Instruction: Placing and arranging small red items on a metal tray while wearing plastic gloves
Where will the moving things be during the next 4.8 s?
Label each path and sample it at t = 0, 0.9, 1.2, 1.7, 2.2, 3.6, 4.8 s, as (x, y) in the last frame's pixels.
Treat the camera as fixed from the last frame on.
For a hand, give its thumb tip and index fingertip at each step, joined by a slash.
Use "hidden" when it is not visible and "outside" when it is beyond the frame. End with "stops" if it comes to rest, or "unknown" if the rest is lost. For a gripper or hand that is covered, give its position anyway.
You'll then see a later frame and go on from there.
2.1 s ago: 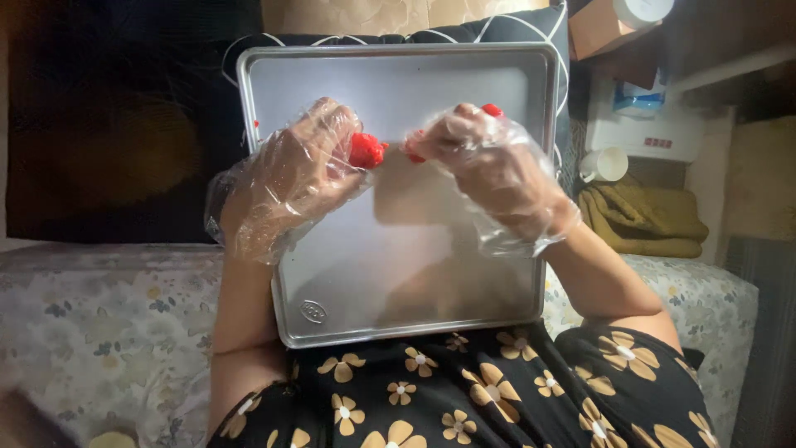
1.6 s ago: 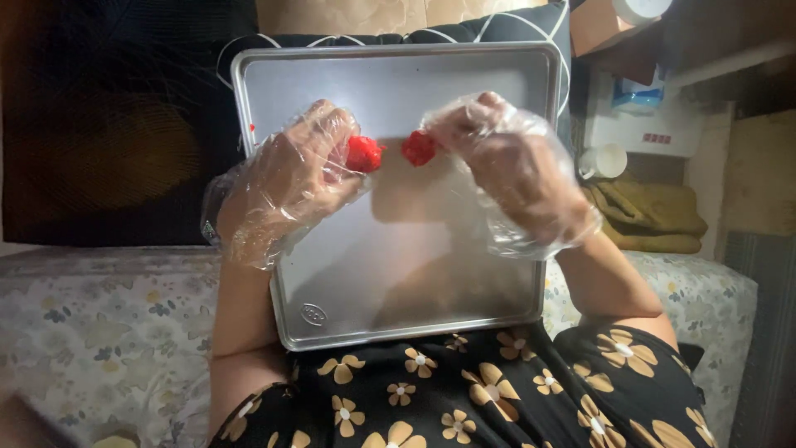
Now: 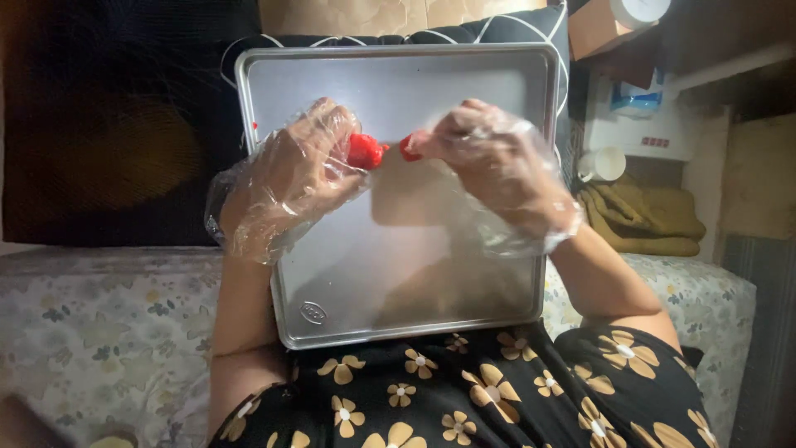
red dough-like lump: (363, 151) (364, 148) (363, 151) (362, 147) (361, 147) (388, 139) (360, 136)
left hand: (371, 172)/(359, 159) (367, 163)/(353, 158) (369, 167)/(347, 157) (369, 168)/(352, 152) (371, 172)/(349, 154) (405, 167)/(374, 144) (373, 154)/(349, 137)
right hand: (449, 128)/(442, 137) (434, 129)/(423, 108) (423, 162)/(401, 142) (450, 165)/(409, 134) (450, 154)/(419, 115) (446, 163)/(422, 119) (463, 117)/(433, 100)

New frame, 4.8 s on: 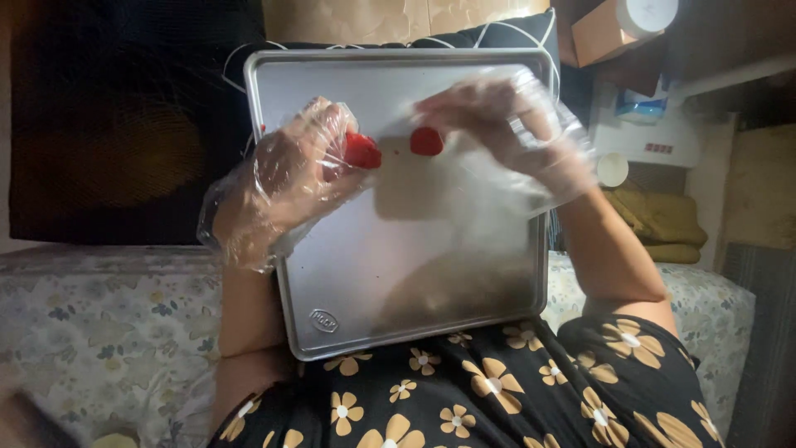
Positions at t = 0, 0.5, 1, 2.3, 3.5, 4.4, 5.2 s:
left hand: (373, 169)/(350, 151) (350, 169)/(336, 151) (355, 172)/(341, 144) (359, 172)/(344, 149) (365, 168)/(345, 144) (378, 173)/(342, 151) (348, 172)/(347, 155)
right hand: (461, 138)/(433, 119) (439, 137)/(426, 137) (435, 141)/(416, 133) (411, 157)/(404, 139) (445, 127)/(439, 131) (421, 146)/(397, 133) (512, 122)/(451, 84)

